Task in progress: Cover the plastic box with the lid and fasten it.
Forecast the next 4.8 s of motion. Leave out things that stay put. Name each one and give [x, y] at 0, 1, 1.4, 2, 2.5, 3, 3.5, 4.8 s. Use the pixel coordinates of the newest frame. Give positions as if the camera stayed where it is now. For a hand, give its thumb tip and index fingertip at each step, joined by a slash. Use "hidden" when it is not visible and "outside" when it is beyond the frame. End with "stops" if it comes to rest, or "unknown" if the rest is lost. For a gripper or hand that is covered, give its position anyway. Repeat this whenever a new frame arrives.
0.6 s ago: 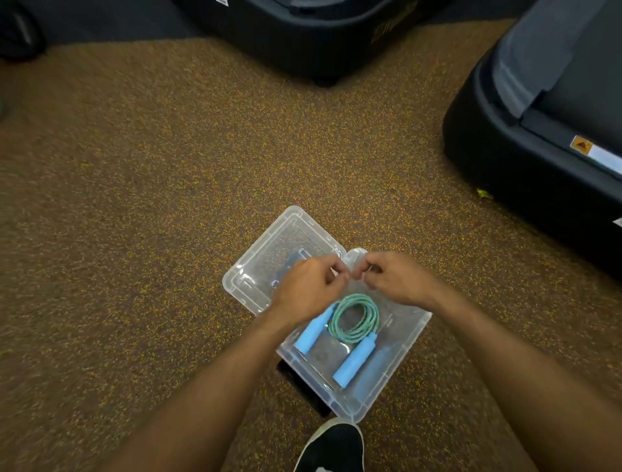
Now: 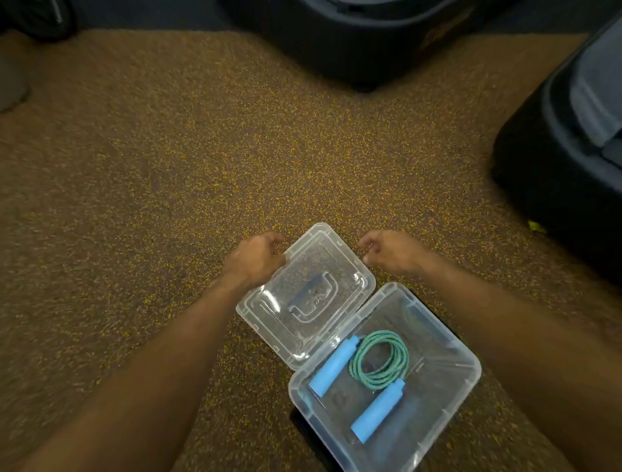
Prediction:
clear plastic lid with black handle: [306, 294] [318, 280] [327, 283] [387, 351] [391, 376] [391, 378] [388, 379] [392, 391]
left hand: [290, 256]/[284, 236] [311, 235]/[311, 246] [344, 246]/[338, 255] [449, 366]/[422, 343] [469, 415]/[440, 393] [480, 430]/[456, 398] [468, 426]/[449, 394] [451, 425]/[446, 338]
right hand: [363, 261]/[359, 246] [370, 247]/[366, 245] [387, 250]/[381, 245] [438, 284]/[423, 276] [445, 306]/[432, 299] [446, 326]/[437, 315] [443, 327]/[433, 314] [454, 309]/[441, 322]

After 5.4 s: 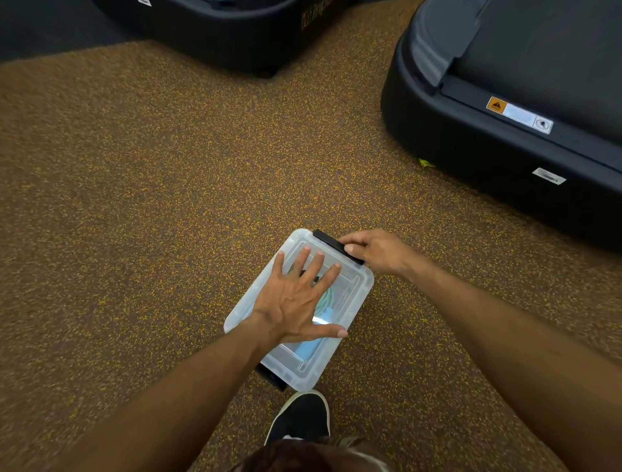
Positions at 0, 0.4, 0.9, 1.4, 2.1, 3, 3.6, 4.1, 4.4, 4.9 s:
left hand: [347, 331]/[337, 261] [348, 329]/[338, 261] [348, 328]/[338, 260] [347, 327]/[336, 260] [254, 293]/[256, 263] [197, 326]/[213, 323] [208, 351]/[246, 355] [258, 372]/[264, 322] [260, 368]/[279, 321] [259, 366]/[280, 323]
right hand: [345, 245]/[338, 240] [345, 240]/[340, 241] [350, 247]/[339, 246] [350, 261]/[340, 245] [318, 333]/[287, 304] [310, 374]/[271, 346] [312, 368]/[271, 347] [309, 367]/[270, 346] [308, 371]/[273, 347] [302, 367]/[271, 345]

